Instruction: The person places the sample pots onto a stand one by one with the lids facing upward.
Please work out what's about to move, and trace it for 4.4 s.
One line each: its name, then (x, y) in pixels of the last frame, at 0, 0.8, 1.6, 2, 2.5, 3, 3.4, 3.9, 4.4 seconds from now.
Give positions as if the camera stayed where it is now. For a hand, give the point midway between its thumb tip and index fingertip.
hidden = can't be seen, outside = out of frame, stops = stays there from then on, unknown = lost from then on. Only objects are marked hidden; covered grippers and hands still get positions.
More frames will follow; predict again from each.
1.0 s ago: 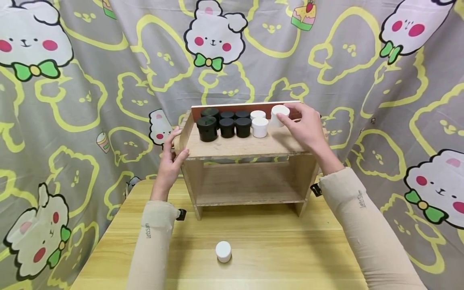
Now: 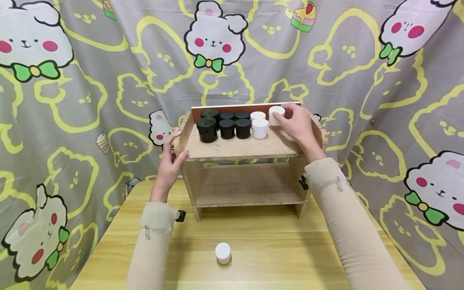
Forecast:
right hand: (279, 108) (278, 112) (278, 112) (277, 113) (277, 112) (281, 107) (277, 110) (261, 143) (240, 187)

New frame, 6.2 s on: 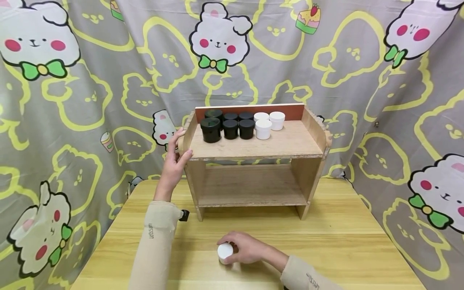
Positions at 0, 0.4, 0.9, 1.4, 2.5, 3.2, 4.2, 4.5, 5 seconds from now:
small white sample pot: (225, 253) (226, 245) (228, 233) (233, 218) (257, 177) (271, 146) (282, 122) (282, 124) (280, 127)
right hand: (220, 257) (222, 248) (223, 234) (227, 218) (255, 175) (270, 142) (282, 114) (282, 116) (281, 119)

